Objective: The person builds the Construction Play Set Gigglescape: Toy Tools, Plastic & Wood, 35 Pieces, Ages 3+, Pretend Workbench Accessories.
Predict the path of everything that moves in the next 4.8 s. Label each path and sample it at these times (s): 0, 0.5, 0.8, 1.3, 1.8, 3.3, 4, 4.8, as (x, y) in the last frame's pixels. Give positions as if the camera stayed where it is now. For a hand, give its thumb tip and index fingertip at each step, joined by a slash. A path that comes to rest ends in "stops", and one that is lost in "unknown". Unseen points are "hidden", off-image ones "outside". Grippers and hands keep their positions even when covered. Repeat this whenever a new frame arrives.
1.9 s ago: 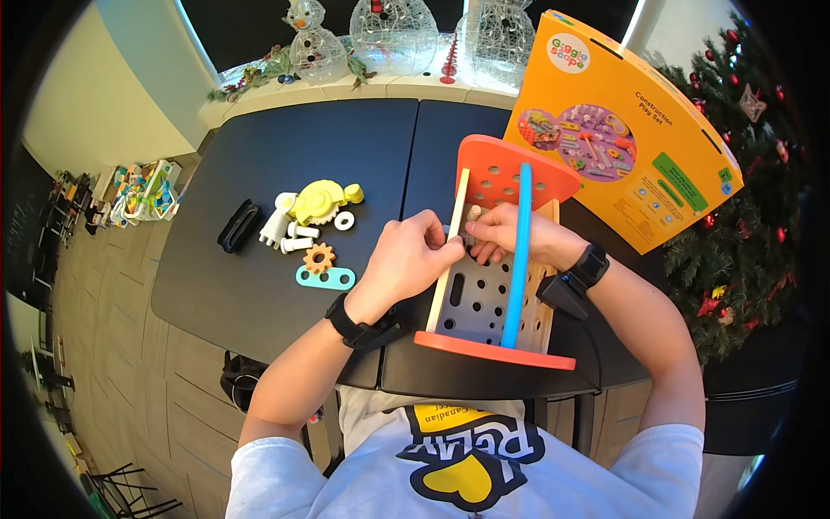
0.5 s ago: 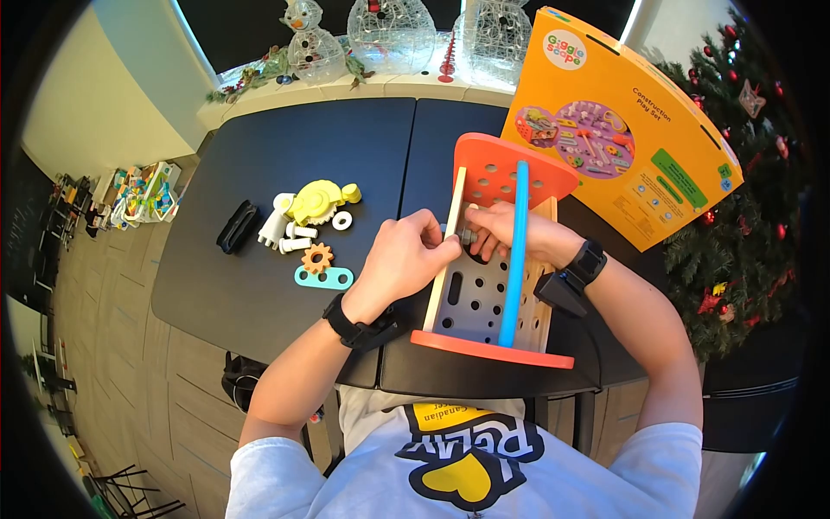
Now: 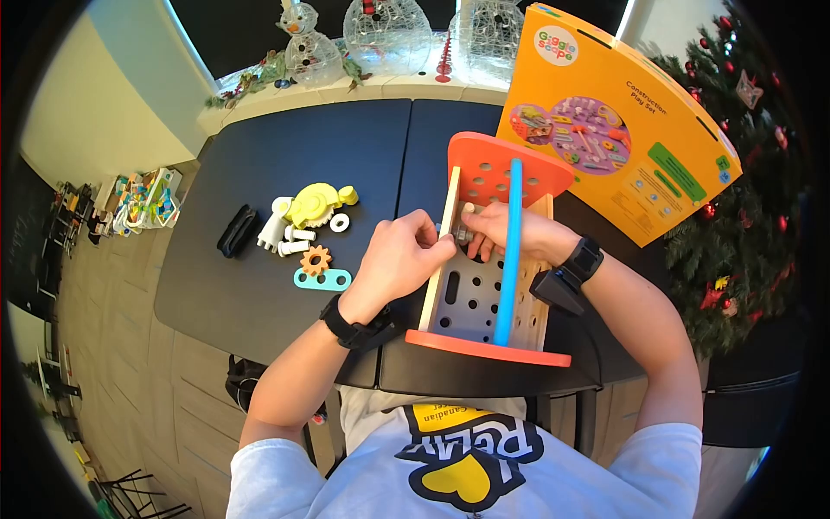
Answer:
right hand: (458, 216)/(463, 241) (455, 232)/(462, 238) (456, 221)/(463, 234) (459, 216)/(462, 237) (454, 220)/(461, 250) (453, 230)/(460, 238) (453, 230)/(460, 240) (467, 235)/(471, 229)

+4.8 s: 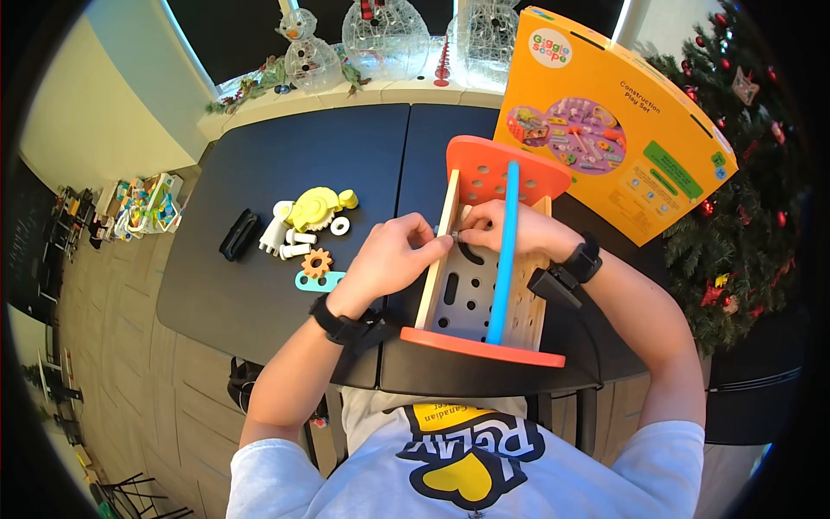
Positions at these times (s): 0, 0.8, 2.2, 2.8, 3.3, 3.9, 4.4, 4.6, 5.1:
wooden toy toolbox workbench: (489, 256) (485, 249) (474, 181) (481, 196) stops
gray toy bolt: hidden (469, 227) (506, 128) (521, 212) (517, 235) stops
left hand: (446, 242)/(425, 247) (393, 312)/(396, 293) (336, 174)/(372, 159) (391, 266)/(386, 191) (374, 260)/(386, 210) (284, 268)/(281, 251) (280, 263)/(272, 247) (277, 265)/(269, 247) (289, 271)/(281, 253)
right hand: (465, 236)/(469, 230) (561, 172)/(562, 166) (607, 167)/(570, 153) (573, 240)/(573, 190) (574, 238)/(578, 200) (556, 231)/(551, 194) (342, 308)/(335, 277) (319, 293)/(319, 260) (327, 265)/(325, 249)

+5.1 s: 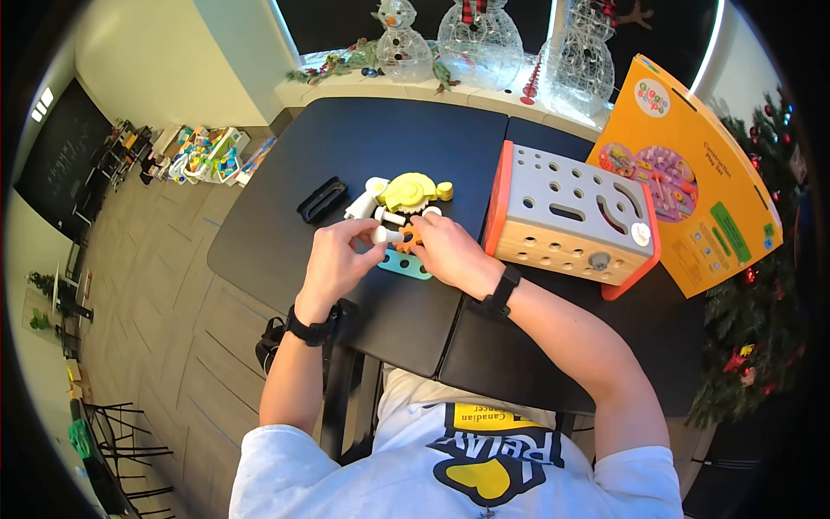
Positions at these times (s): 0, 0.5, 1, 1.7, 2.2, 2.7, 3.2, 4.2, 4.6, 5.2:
white toy bolt: (386, 236) (414, 254) (538, 277) (574, 268) (571, 266) (573, 263) (576, 259) (549, 259) stops
orange toy gear: (409, 239) (414, 250) (533, 288) (570, 272) (574, 264) (579, 259) (579, 253) (547, 250) stops
yellow toy circular saw: (406, 193) (406, 193) (406, 193) (406, 193) (406, 193) (406, 193) (406, 193) (407, 188) (440, 100) (518, 119)
left hand: (381, 245)/(375, 226) (419, 266)/(417, 231) (515, 301)/(520, 275) (554, 281)/(583, 219) (550, 274)/(573, 224) (553, 264)/(568, 226) (553, 266)/(581, 218) (365, 190)/(376, 169) (414, 116)/(417, 82) (498, 144)/(511, 92)
right hand: (416, 249)/(416, 233) (437, 271)/(425, 241) (520, 308)/(533, 274) (555, 287)/(563, 263) (563, 277)/(564, 252) (566, 270)/(579, 256) (577, 279)/(588, 264) (616, 244)/(625, 204) (604, 242)/(614, 199) unknown

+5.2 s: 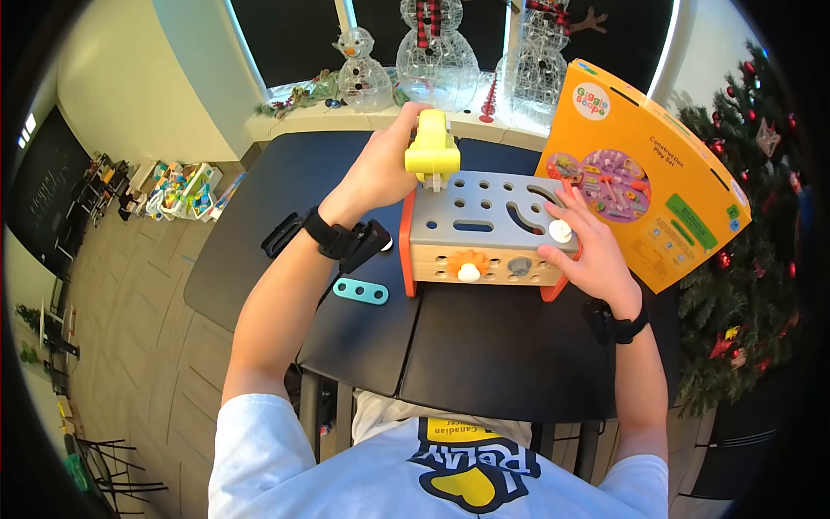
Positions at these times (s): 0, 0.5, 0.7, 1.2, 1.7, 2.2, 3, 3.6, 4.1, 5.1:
wooden toy toolbox workbench: (488, 231) (488, 231) (488, 231) (488, 231) (488, 231) (488, 231) (488, 231) (468, 254) (470, 253) (500, 247)
yellow toy circular saw: (432, 147) (427, 158) (428, 160) (431, 176) stops
teal three-hole strip: (361, 291) (361, 291) (361, 291) (361, 291) (365, 250) (436, 223) (443, 244) stops
white toy bolt: (355, 246) (355, 246) (355, 246) (355, 246) hidden hidden (345, 245) (387, 237) (412, 226) (416, 226)
left hand: (429, 170)/(437, 119) (430, 177)/(437, 127) (434, 173)/(435, 128) (368, 270)/(365, 247) (363, 264)/(367, 242) (428, 237)/(447, 210) (344, 251)/(347, 228) (388, 250)/(380, 231) (413, 239)/(410, 213) (439, 301)/(425, 198)

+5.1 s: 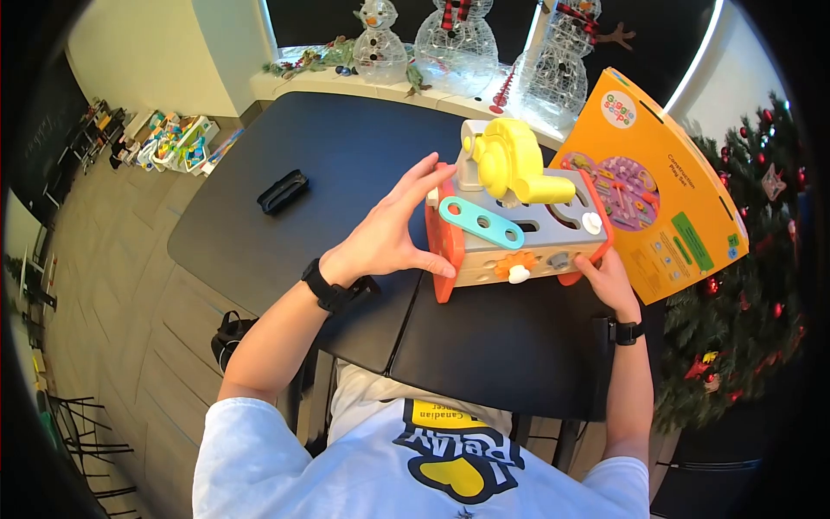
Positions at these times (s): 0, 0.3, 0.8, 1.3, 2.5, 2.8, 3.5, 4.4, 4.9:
gray toy bolt: (560, 261) (560, 261) (560, 261) (560, 261) (544, 192) stops
white toy bolt: (519, 274) (519, 274) (519, 274) (519, 274) (501, 176) stops
orange toy gear: (516, 266) (516, 266) (516, 266) (516, 266) (500, 187) stops
yellow toy circular saw: (507, 160) (507, 160) (507, 160) (507, 160) (458, 140) stops
teal three-hole strip: (481, 222) (476, 221) (363, 242) hidden (345, 232) stops
white toy bolt: (433, 199) (433, 199) (433, 199) hidden (425, 226) (423, 228) hidden (424, 227) (425, 228)
white toy nut: (390, 212) (390, 212) (390, 212) (390, 212) (390, 212) (390, 212) (471, 190) (466, 241) (453, 232)
left hand: (452, 277)/(452, 169) (440, 231)/(448, 206) (341, 241)/(339, 232) (439, 274)/(452, 181) (436, 172)/(448, 189) (404, 202)/(399, 181) (457, 206)/(465, 175) (415, 216)/(413, 212) (422, 223)/(420, 220)
right hand: (574, 257)/(575, 238) (573, 258)/(575, 236) (575, 258)/(577, 237) (570, 267)/(571, 250) (599, 232)/(597, 207) (599, 235)/(614, 200) (501, 231)/(497, 195) (468, 247)/(468, 237) (457, 232)/(453, 223)

